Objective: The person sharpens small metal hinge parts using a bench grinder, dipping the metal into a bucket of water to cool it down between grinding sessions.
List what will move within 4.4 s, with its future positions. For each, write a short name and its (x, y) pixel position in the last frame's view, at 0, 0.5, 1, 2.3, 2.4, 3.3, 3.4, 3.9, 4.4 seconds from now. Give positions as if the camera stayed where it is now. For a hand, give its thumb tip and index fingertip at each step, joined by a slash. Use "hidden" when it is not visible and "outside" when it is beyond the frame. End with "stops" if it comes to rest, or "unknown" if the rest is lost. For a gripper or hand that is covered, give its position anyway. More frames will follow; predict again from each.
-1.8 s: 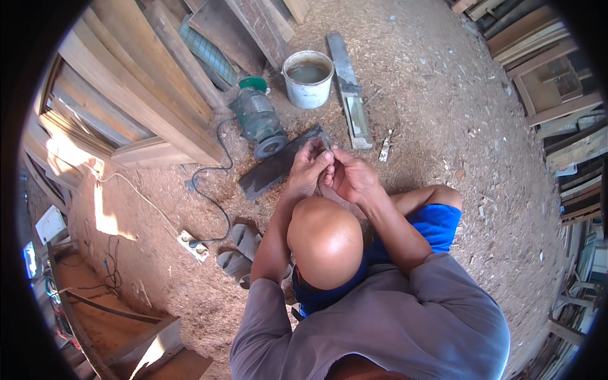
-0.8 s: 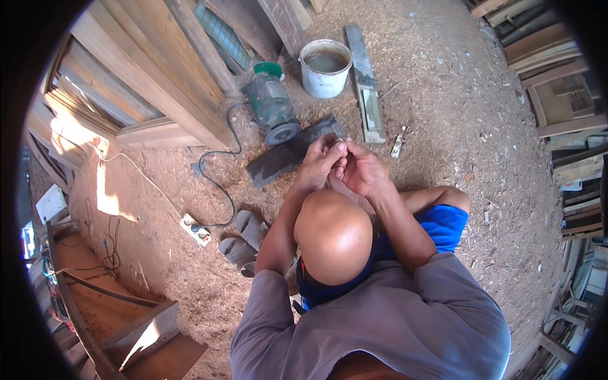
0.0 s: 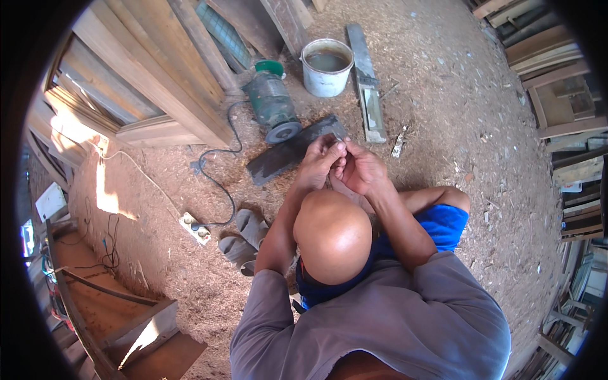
slotted metal blade: (339, 140) (337, 139) (332, 152) (321, 151) (322, 150) (314, 156) (311, 156) (304, 154) (298, 146)
left hand: (342, 144)/(343, 141) (341, 145)/(342, 138) (314, 147)/(333, 132) (322, 147)/(321, 146) (323, 147)/(321, 147) (300, 164)/(301, 161) (298, 166)/(298, 164) (294, 162)/(293, 161) (288, 152)/(288, 152)
right hand: (347, 138)/(342, 143) (346, 138)/(339, 143) (342, 157)/(339, 153) (331, 162)/(330, 154) (331, 160)/(329, 153) (329, 156)/(325, 156) (324, 155)/(321, 156) (314, 152)/(313, 150) (306, 144)/(309, 145)

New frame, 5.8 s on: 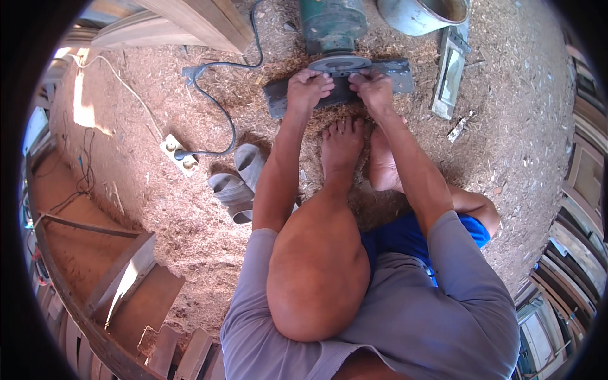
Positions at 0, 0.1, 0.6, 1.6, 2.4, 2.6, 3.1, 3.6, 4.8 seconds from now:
slotted metal blade: (340, 74) (343, 74) (340, 73) (339, 74) (339, 73) (339, 74) (347, 117) outside (359, 25)
left hand: (327, 75)/(324, 74) (329, 74)/(327, 74) (325, 75)/(324, 75) (326, 73)/(325, 74) (324, 73)/(323, 74) (322, 75)/(321, 76) (326, 104)/(328, 101) (259, 113)/(275, 106) (291, 116)/(292, 105)
right hand: (352, 76)/(356, 75) (354, 75)/(357, 74) (351, 76)/(355, 75) (350, 75)/(355, 74) (351, 75)/(353, 75) (349, 77)/(352, 75) (365, 116)/(355, 113) outside (371, 39)/(371, 35)

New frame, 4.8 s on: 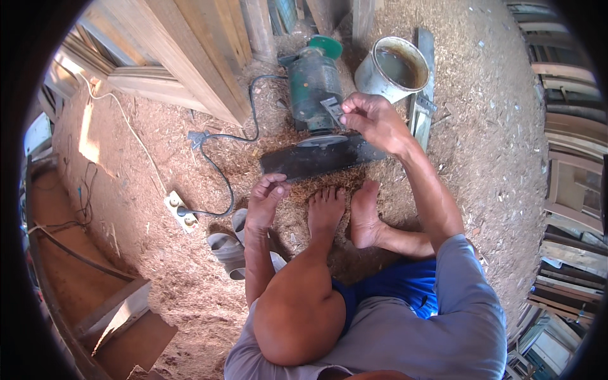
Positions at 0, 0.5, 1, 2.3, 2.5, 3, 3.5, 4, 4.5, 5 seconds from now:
slotted metal blade: (333, 110) (299, 185) (294, 193) (288, 190) (289, 190) (287, 195) (289, 195) (288, 200) (314, 176) (325, 158)
left hand: (281, 187)/(282, 178) (290, 183)/(288, 179) (269, 185)/(288, 175) (287, 202)/(302, 183) (289, 201)/(302, 186) (278, 193)/(296, 183) (277, 192)/(294, 186) (269, 190)/(289, 185) (297, 179)/(297, 177) (312, 162)/(310, 162)
right hand: (342, 121)/(343, 118) (306, 189)/(303, 186) (305, 197)/(300, 197) (298, 196)/(293, 196) (300, 193)/(293, 195) (299, 197)/(294, 198) (300, 198)/(295, 199) (300, 202)/(295, 202) (334, 173)/(328, 174) (337, 160)/(338, 158)

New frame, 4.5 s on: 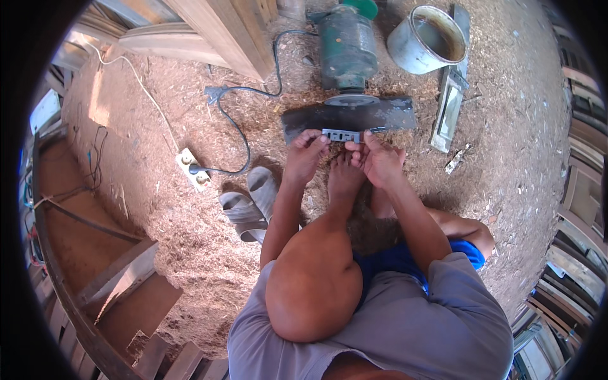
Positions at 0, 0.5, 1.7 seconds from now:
slotted metal blade: (342, 136) (354, 119) (352, 109)
left hand: (324, 138)/(324, 135) (340, 122)/(337, 122) (338, 108)/(336, 109)
right hand: (364, 135)/(357, 136) (366, 122)/(368, 121) (362, 112)/(366, 109)

